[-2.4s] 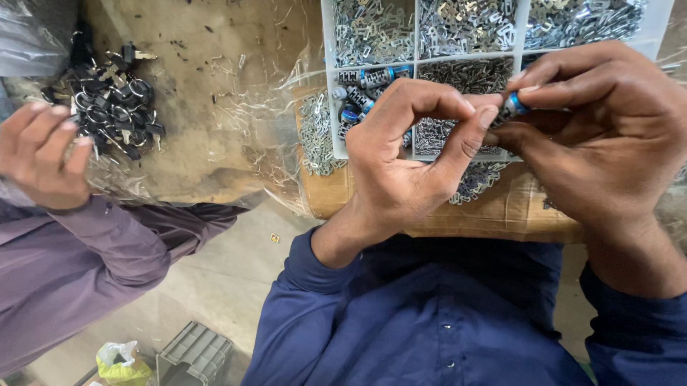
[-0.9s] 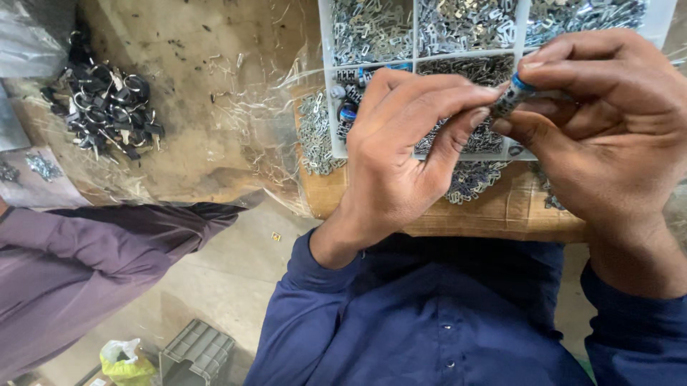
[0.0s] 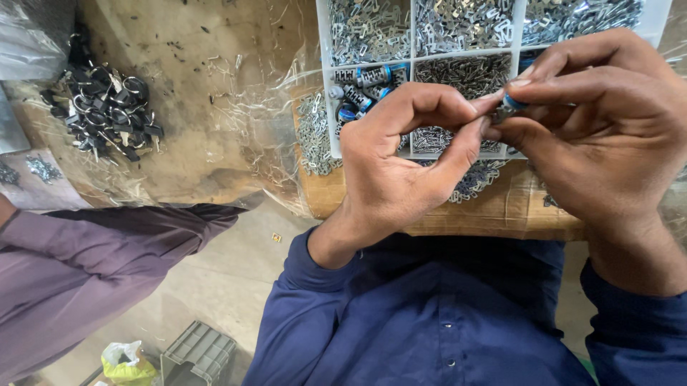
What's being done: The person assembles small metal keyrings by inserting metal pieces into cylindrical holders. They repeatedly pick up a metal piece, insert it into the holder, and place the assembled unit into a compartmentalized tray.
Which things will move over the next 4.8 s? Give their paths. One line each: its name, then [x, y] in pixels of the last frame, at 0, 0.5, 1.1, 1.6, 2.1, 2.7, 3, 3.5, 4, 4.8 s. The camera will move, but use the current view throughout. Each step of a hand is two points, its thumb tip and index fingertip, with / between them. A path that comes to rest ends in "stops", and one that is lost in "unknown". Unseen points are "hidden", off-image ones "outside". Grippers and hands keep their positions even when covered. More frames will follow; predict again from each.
grey lock cylinder with blue cap: [508, 105] [486, 131] [524, 94] [499, 115] [517, 96] [506, 114] [520, 87] [517, 99] [515, 105] [492, 138]
left hand: [477, 123]/[463, 113] [472, 137]/[462, 117] [491, 120]/[488, 102] [485, 129]/[475, 113] [486, 106]/[486, 98] [483, 122]/[479, 108] [461, 123]/[458, 112] [482, 113]/[475, 100] [485, 111]/[471, 101] [481, 143]/[467, 128]
right hand: [504, 112]/[523, 92] [487, 140]/[496, 116] [511, 110]/[545, 79] [507, 118]/[516, 103] [512, 114]/[550, 80] [504, 113]/[516, 103] [508, 110]/[540, 72] [507, 111]/[544, 81] [510, 116]/[551, 92] [488, 143]/[511, 131]

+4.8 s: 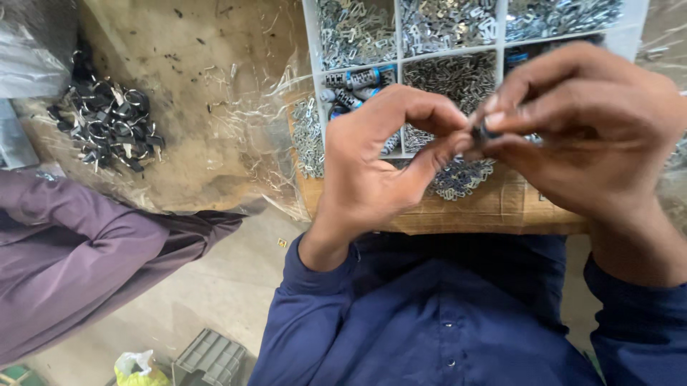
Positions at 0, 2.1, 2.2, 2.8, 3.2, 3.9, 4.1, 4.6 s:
grey lock cylinder with blue cap: [482, 132] [608, 290] [628, 282] [644, 215] [631, 265] [526, 268] [492, 264] [437, 296]
pair of black-headed keys on a ring: hidden hidden outside [625, 246] stops
right hand: [479, 137]/[500, 124] [593, 302]/[625, 289] [609, 295]/[646, 279] [607, 224]/[664, 216] [605, 274]/[657, 259] [516, 285]/[538, 256] [486, 277]/[498, 247] [439, 303]/[433, 273]

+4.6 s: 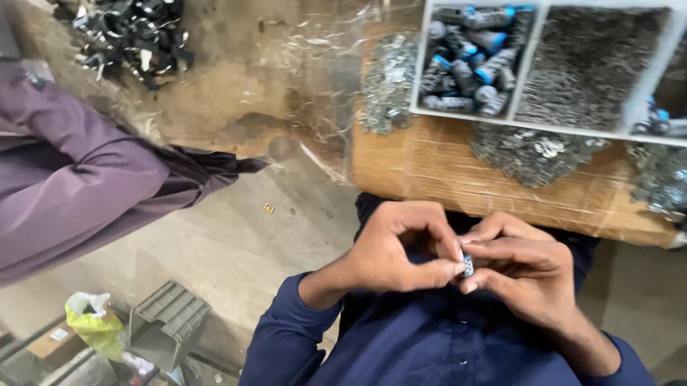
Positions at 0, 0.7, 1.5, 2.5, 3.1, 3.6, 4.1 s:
grey lock cylinder with blue cap: [467, 265] [489, 240] [490, 231] [506, 234] [529, 220] [510, 225] [606, 253]
left hand: [455, 263]/[451, 246] [422, 182]/[398, 137] [408, 201]/[411, 194] [469, 205]/[467, 171] [462, 206]/[462, 205] [490, 243]/[525, 234] [565, 216]/[605, 185]
right hand: [467, 273]/[466, 240] [487, 253]/[496, 223] [486, 246]/[495, 214] [498, 254]/[508, 224] [520, 240]/[537, 205] [502, 251]/[516, 217] [593, 269]/[619, 240]

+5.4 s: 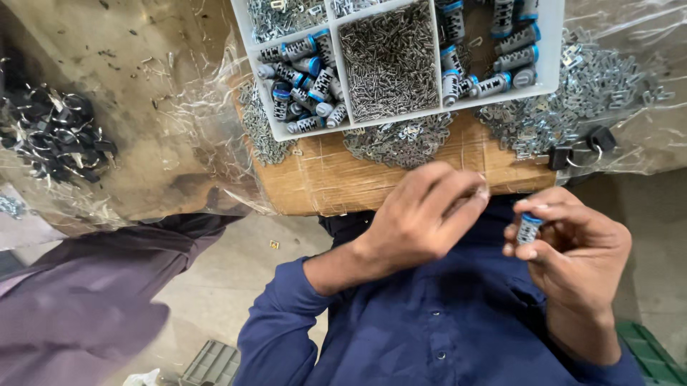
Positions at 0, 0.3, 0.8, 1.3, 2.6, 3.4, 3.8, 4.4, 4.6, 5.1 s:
grey lock cylinder with blue cap: [528, 228] [500, 214] [471, 249] [506, 216] [426, 234] hidden hidden hidden hidden hidden
grey lock cylinder with blue cap: hidden hidden hidden hidden hidden hidden [490, 15] [423, 23] [420, 37] [426, 42]
pair of black-headed keys on a ring: [581, 150] [581, 150] [581, 150] [581, 150] [351, 233] [385, 258] hidden hidden hidden hidden
left hand: [472, 205]/[481, 183] [458, 213]/[462, 201] [461, 237]/[479, 221] [462, 222]/[472, 206] [388, 230]/[373, 224] [355, 228]/[355, 208] [372, 63]/[372, 55] [382, 50]/[370, 37] [381, 38]/[373, 27] [386, 56]/[375, 42]
right hand: [519, 241]/[534, 214] [498, 232]/[511, 196] [477, 261]/[480, 226] [501, 234]/[513, 203] [436, 230]/[427, 215] [472, 166]/[475, 137] [507, 26]/[510, 5] [416, 52]/outside [412, 56]/[438, 8] [420, 73]/[441, 43]

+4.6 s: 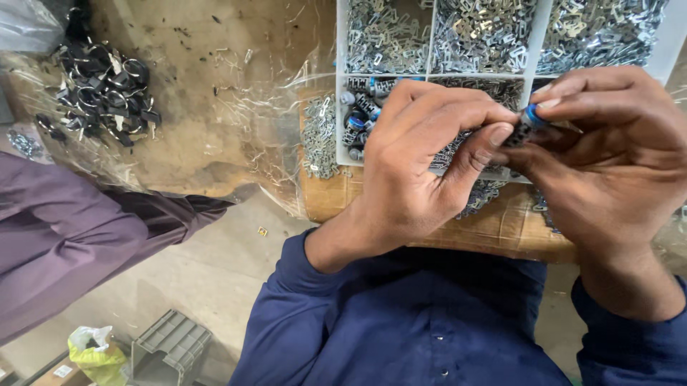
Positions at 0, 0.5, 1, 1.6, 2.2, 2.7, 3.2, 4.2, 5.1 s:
grey lock cylinder with blue cap: [523, 127] [523, 130] [541, 110] [539, 115] [521, 124] [524, 126] [542, 102] [535, 111] [532, 125]
left hand: [502, 129]/[499, 119] [495, 142]/[491, 128] [493, 126]/[489, 111] [498, 125]/[491, 116] [493, 135]/[489, 122] [491, 142]/[491, 131] [484, 121]/[487, 104] [493, 126]/[491, 112] [506, 133]/[490, 125]
right hand: [507, 139]/[552, 109] [504, 153]/[542, 138] [524, 132]/[576, 93] [523, 136]/[578, 100] [514, 142]/[545, 119] [515, 139]/[549, 115] [523, 129]/[569, 88] [524, 139]/[573, 104] [507, 137]/[543, 117]

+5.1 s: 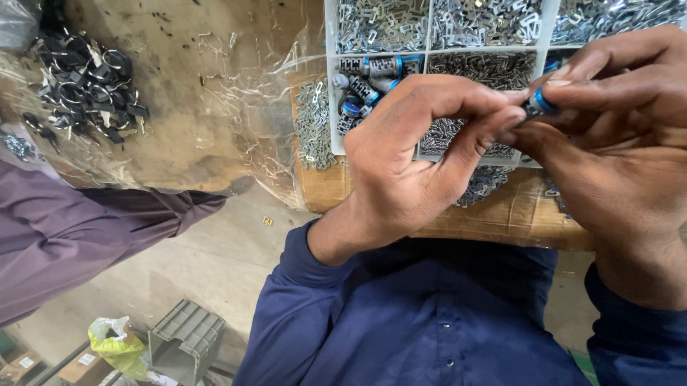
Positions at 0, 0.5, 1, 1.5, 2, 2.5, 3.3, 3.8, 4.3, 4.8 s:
grey lock cylinder with blue cap: [537, 105] [542, 81] [534, 105] [648, 115] [588, 317] [620, 281] [679, 220] [543, 292] [494, 280] [476, 272]
left hand: [507, 116]/[490, 108] [491, 109]/[488, 90] [492, 117]/[482, 107] [510, 136]/[526, 122] unknown
right hand: [510, 119]/[549, 96] [528, 112]/[584, 66] [516, 117]/[577, 86] [628, 166]/outside [571, 327]/[605, 316] [603, 298]/[643, 276] [633, 225]/outside [527, 301]/[559, 276] [483, 296]/[502, 274] [468, 288]/[485, 265]

